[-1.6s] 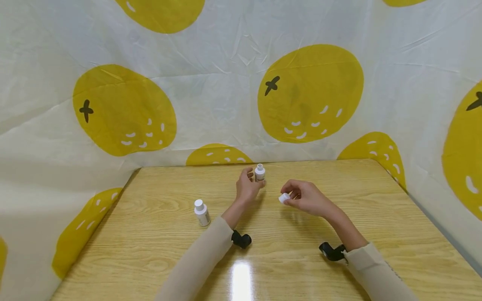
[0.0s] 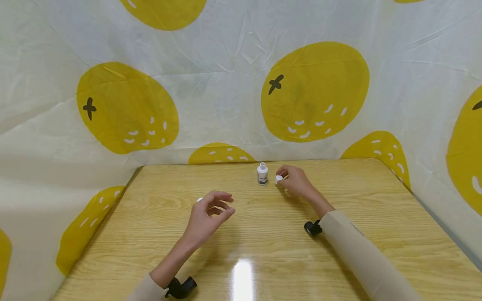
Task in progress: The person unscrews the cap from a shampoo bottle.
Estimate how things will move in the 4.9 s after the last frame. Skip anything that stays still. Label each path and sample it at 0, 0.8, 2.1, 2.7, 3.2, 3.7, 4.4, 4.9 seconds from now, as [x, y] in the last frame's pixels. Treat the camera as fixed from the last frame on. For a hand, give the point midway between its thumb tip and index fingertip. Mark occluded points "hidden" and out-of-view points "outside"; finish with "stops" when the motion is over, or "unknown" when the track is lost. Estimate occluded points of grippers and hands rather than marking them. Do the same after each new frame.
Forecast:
small white shampoo bottle with purple-striped label: [202, 209] [202, 209] [205, 211] [217, 209] [236, 206] [251, 205] [258, 209] [258, 210]
left hand: [238, 204] [206, 199] [215, 214] [227, 209] [246, 208] [261, 207] [268, 214] [268, 215]
right hand: [282, 179] [281, 179] [288, 174] [289, 178] [283, 192] [276, 200] [269, 199] [269, 202]

